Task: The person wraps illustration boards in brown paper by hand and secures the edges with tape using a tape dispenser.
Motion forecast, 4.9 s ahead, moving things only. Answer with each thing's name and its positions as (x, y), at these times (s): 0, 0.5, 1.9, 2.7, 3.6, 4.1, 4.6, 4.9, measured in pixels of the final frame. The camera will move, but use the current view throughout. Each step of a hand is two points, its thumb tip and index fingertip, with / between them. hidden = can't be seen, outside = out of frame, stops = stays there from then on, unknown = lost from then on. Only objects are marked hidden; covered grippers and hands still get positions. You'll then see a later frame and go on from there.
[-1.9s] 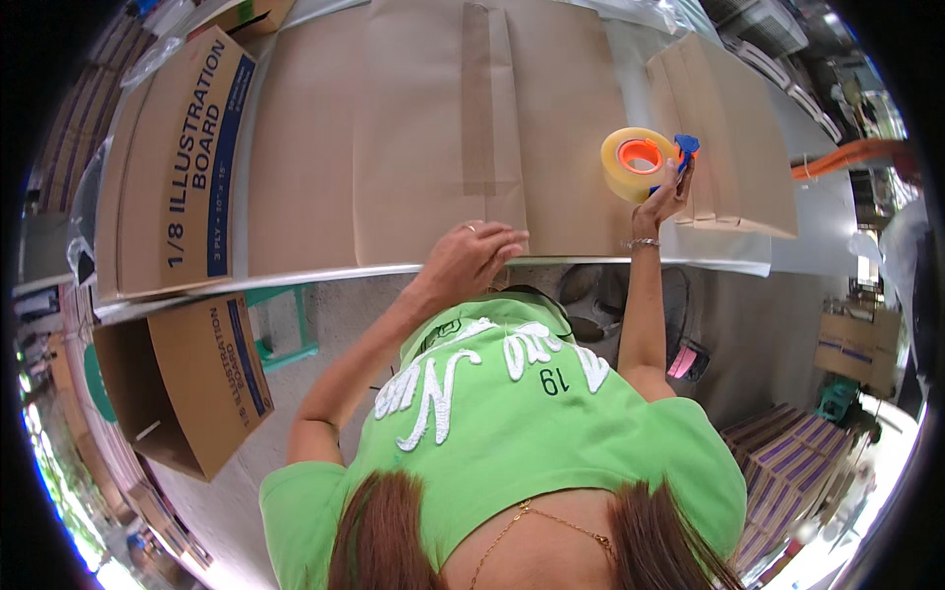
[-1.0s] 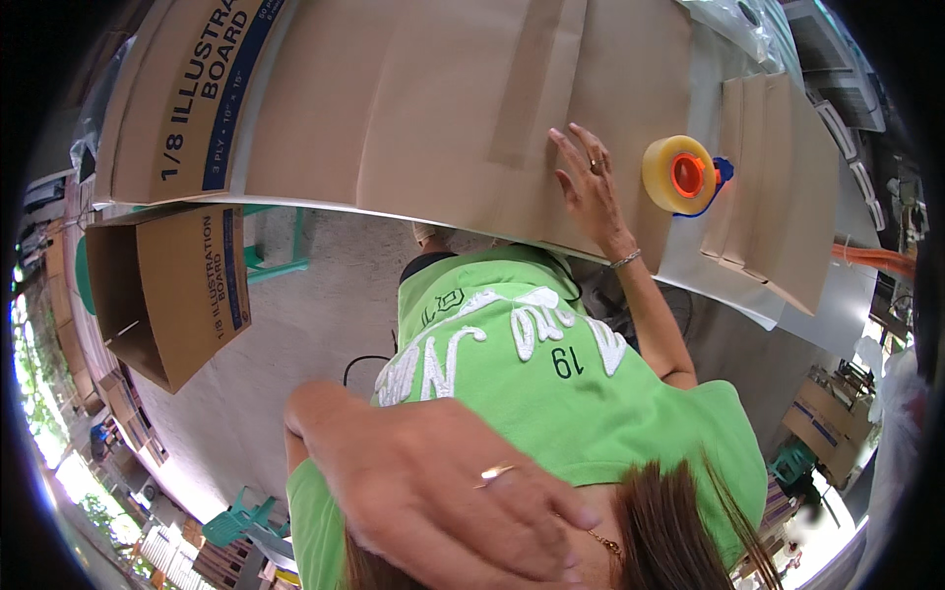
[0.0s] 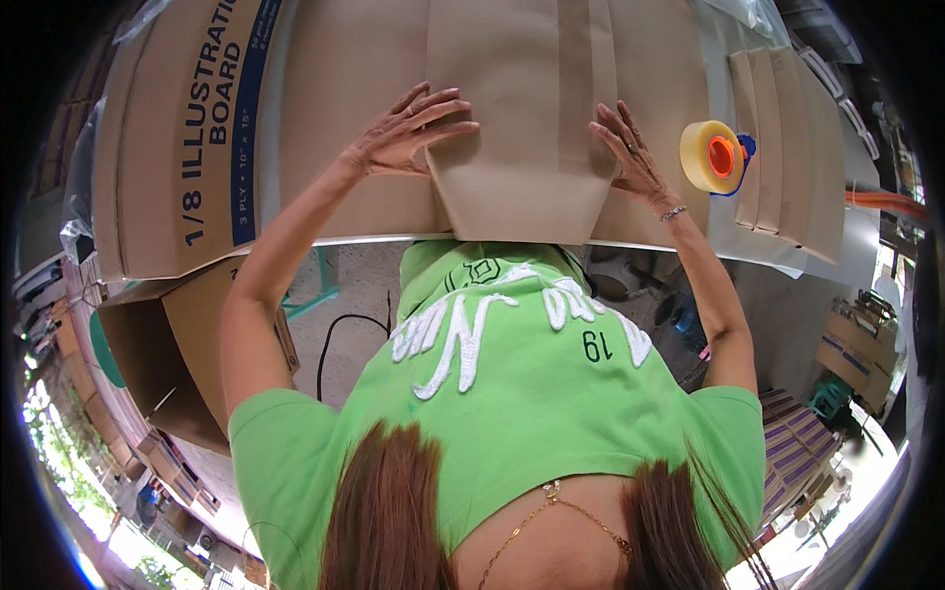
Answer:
brown paper-wrapped board pack with taped seam: (520, 103) (519, 103) (525, 104) (523, 86) (521, 77) (515, 85) stops
left hand: (426, 177)/(473, 124) (461, 180)/(416, 140) (441, 230)/(456, 205) (437, 238)/(457, 216) (446, 228)/(451, 194) (445, 228)/(455, 190) (436, 222)/(428, 175) (454, 230)/(440, 176)
right hand: (597, 175)/(592, 121) (574, 176)/(619, 147) (582, 225)/(570, 215) (571, 227)/(555, 209) (564, 230)/(544, 199) (534, 239)/(520, 200) (572, 218)/(566, 180) (553, 225)/(563, 181)

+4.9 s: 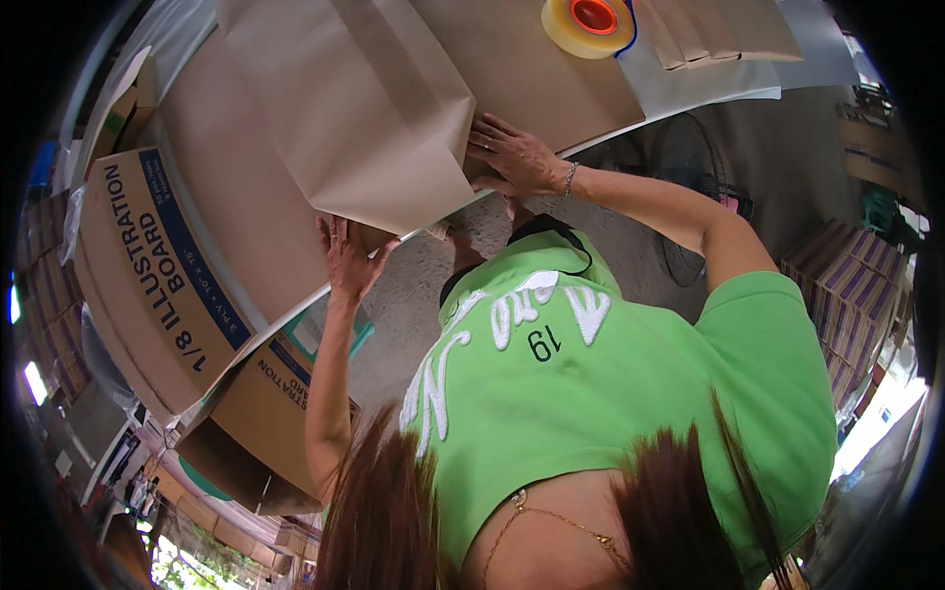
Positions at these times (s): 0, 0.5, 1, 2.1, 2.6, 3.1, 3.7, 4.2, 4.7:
brown paper-wrapped board pack with taped seam: (354, 91) (354, 93) (349, 86) (345, 80) (350, 92) (360, 99) (361, 101) (364, 106) (364, 112)
left hand: (395, 240)/(356, 204) (429, 240)/(384, 202) (396, 249)/(369, 220) (356, 234)/(337, 207) (384, 234)/(351, 205) (380, 229)/(344, 202) (440, 254)/(406, 213) (395, 239)/(383, 217) (374, 227)/(344, 202)
right hand: (472, 185)/(458, 140) (455, 238)/(435, 193) (486, 185)/(458, 168) (495, 147)/(464, 136) (434, 190)/(406, 170) (484, 157)/(459, 137) (463, 218)/(449, 201) (482, 155)/(469, 132) (478, 152)/(465, 133)

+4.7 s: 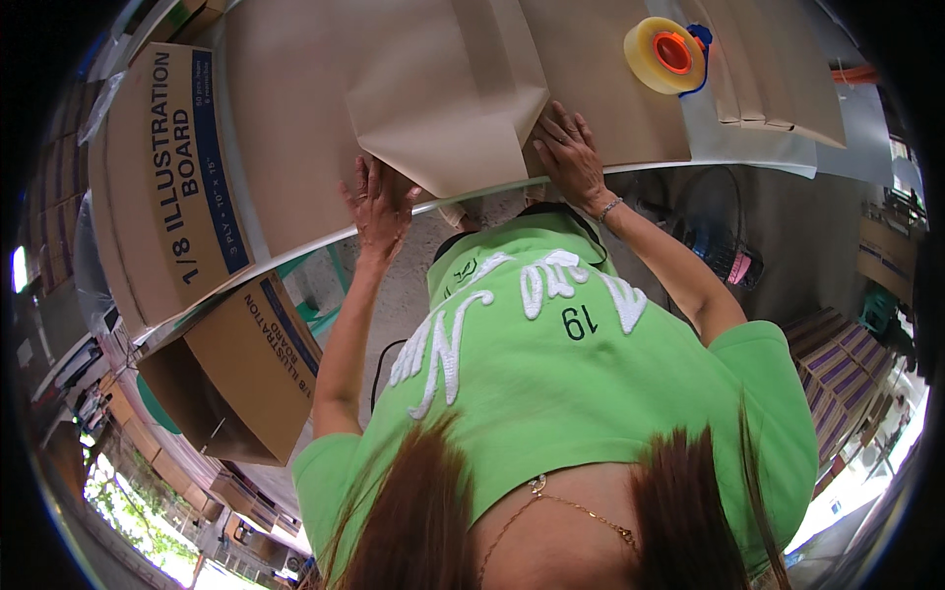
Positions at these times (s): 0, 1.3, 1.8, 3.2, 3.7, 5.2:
brown paper-wrapped board pack with taped seam: (440, 74) (443, 73) (445, 71) (437, 61) (442, 73) (437, 38)
left hand: (413, 189)/(390, 156) (369, 128)/(386, 143) (377, 126)/(393, 133) (446, 175)/(452, 186) (447, 193)/(457, 214) (421, 168)/(418, 169)
right hand: (537, 147)/(530, 125) (537, 81)/(534, 111) (537, 89)/(535, 108) (523, 160)/(521, 170) (517, 161)/(519, 183) (510, 148)/(510, 140)

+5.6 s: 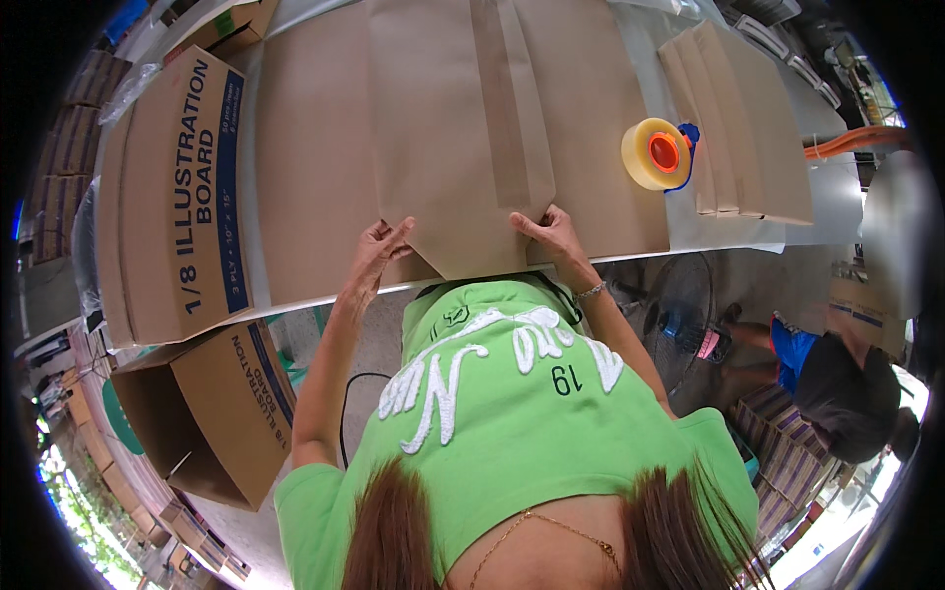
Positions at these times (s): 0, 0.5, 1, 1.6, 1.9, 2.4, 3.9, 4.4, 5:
brown paper-wrapped board pack with taped seam: (459, 121) (461, 122) (469, 116) (457, 112) (451, 109) (469, 90) stops
left hand: (414, 222)/(408, 232) (408, 230)/(409, 235) (463, 96)/(453, 60) unknown
right hand: (513, 222)/(515, 218) (517, 211)/(528, 205) (466, 68)/(475, 34) unknown

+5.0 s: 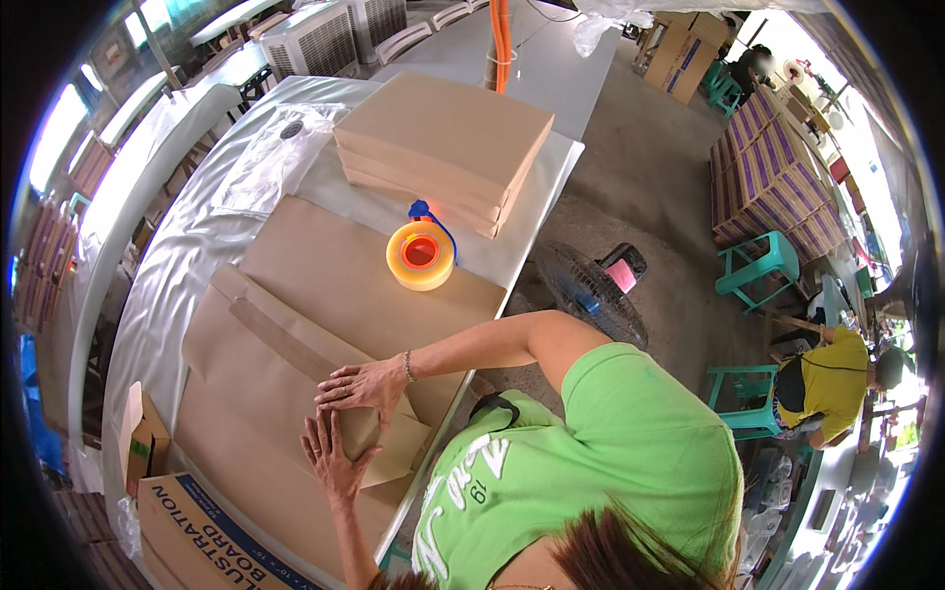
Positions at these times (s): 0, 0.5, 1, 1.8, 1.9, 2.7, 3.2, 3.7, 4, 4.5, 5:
brown paper-wrapped board pack with taped seam: (292, 370) (299, 382) (308, 395) (312, 400) (314, 400) (311, 398) (291, 370) (284, 365) (281, 369) (293, 363) (291, 370)
right hand: (389, 431)/(322, 408) (388, 423)/(324, 406) (385, 411)/(326, 402) (376, 422)/(320, 410) (380, 421)/(323, 410) (383, 419)/(327, 410) (376, 416)/(328, 406) (378, 429)/(323, 409) (399, 405)/(337, 399) (375, 419)/(323, 404) (379, 416)/(322, 406)

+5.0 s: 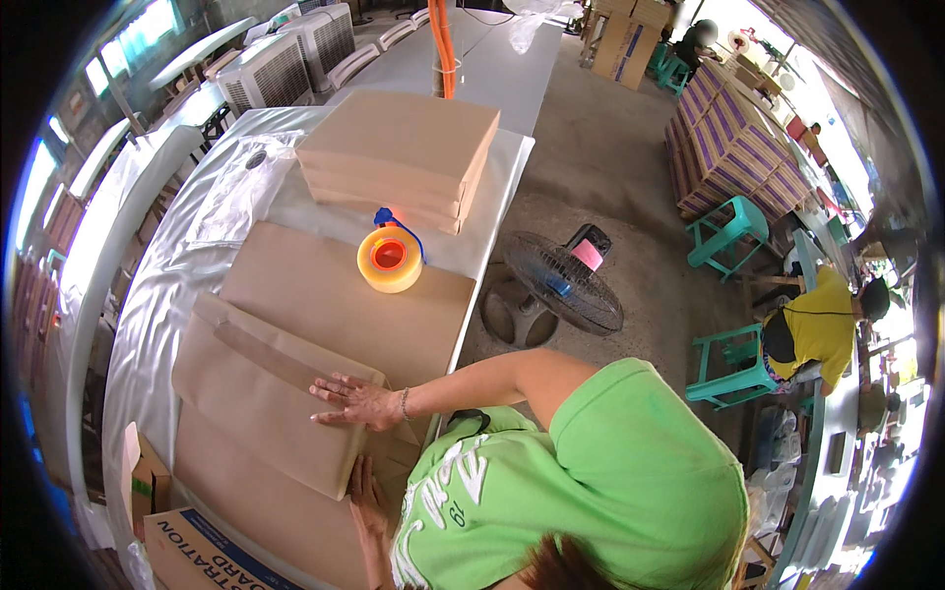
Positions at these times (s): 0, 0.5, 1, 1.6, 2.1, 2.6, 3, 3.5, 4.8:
brown paper-wrapped board pack with taped seam: (278, 388) (276, 395) (279, 393) (275, 397) (280, 403) (284, 394) (283, 403) stops
left hand: (372, 480)/(369, 459) (387, 489)/(371, 459) (392, 472)/(376, 448) (374, 469)/(369, 462) (361, 467)/(358, 464) (358, 461)/(352, 463) (354, 451)/(349, 455) (345, 442)/(342, 442) (348, 443)/(343, 443)
right hand: (369, 423)/(312, 419) (373, 427)/(312, 419) (374, 425)/(315, 420) (366, 417)/(314, 418) (377, 379)/(335, 388) (387, 382)/(362, 351) (358, 428)/(354, 422) (367, 413)/(348, 401) (377, 410)/(362, 400)

